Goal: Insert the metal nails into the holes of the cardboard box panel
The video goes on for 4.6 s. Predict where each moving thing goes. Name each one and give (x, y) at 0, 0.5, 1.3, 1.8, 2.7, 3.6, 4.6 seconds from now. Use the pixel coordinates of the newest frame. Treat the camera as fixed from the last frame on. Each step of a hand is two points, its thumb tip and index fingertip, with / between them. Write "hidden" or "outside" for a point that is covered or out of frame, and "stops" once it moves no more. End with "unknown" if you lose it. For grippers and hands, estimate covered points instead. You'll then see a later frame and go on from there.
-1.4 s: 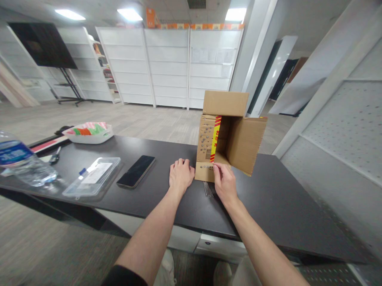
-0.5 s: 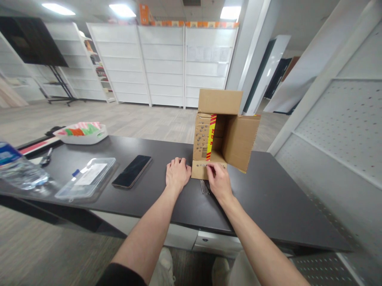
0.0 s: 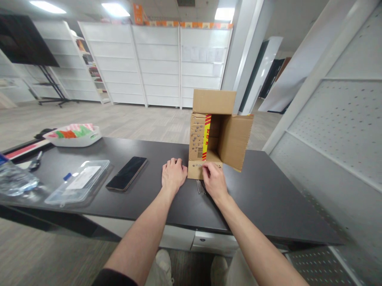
right hand: (205, 168)/(201, 169) (206, 171)/(201, 168) (203, 185)/(197, 184) (201, 186)/(194, 184) (196, 188)/(193, 185) (187, 196)/(190, 190) (190, 187)/(190, 188)

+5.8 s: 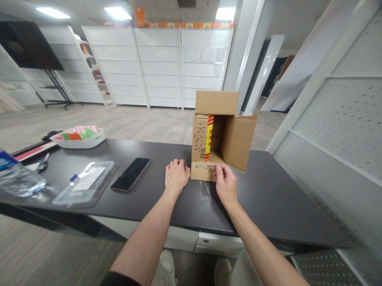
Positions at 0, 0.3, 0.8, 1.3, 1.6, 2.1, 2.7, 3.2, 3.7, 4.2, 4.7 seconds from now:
right hand: (218, 166)/(213, 167) (215, 166)/(212, 167) (206, 170)/(202, 169) (209, 168)/(206, 167) (209, 168)/(206, 169) (210, 169)/(206, 170) (210, 172)/(206, 168) (210, 174)/(206, 169) (204, 184)/(198, 179) (201, 186)/(197, 183) (202, 192)/(195, 188)

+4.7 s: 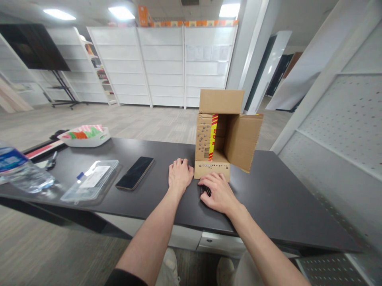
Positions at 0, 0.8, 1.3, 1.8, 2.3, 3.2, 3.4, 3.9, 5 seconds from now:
right hand: (206, 192)/(199, 187) (201, 194)/(197, 186) (200, 189)/(197, 186) (202, 182)/(199, 185) (221, 166)/(215, 164) (216, 167)/(211, 165) (215, 167)/(210, 166) (216, 170)/(210, 166) (210, 192)/(205, 189)

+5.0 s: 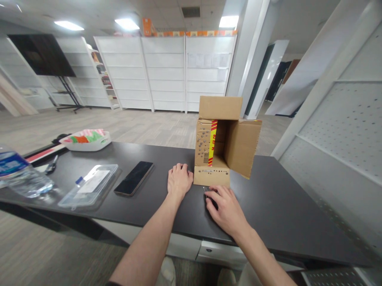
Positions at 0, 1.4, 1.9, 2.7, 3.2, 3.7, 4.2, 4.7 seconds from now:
right hand: (209, 198)/(204, 196) (207, 205)/(199, 197) (208, 204)/(199, 195) (203, 202)/(198, 196) (202, 202)/(197, 193) (203, 190)/(199, 191) (224, 167)/(219, 167) (223, 169)/(219, 168)

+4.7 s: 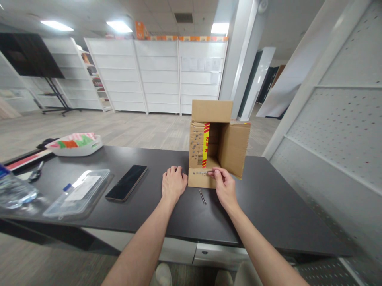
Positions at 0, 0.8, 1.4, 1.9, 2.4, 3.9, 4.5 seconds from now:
right hand: (216, 170)/(212, 170) (213, 173)/(211, 172) (211, 176)/(205, 173) (212, 180)/(207, 172) (210, 183)/(207, 173) (203, 202)/(194, 198) (198, 204)/(192, 197)

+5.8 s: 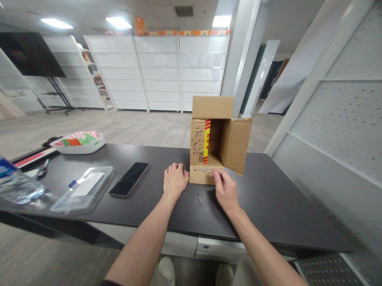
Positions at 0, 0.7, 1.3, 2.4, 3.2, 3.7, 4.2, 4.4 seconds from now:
right hand: (216, 173)/(211, 173) (220, 170)/(216, 170) (215, 171)/(213, 169) (213, 180)/(210, 169) (212, 181)/(210, 170) (212, 181)/(209, 173) (206, 193)/(198, 193) (205, 195)/(196, 194)

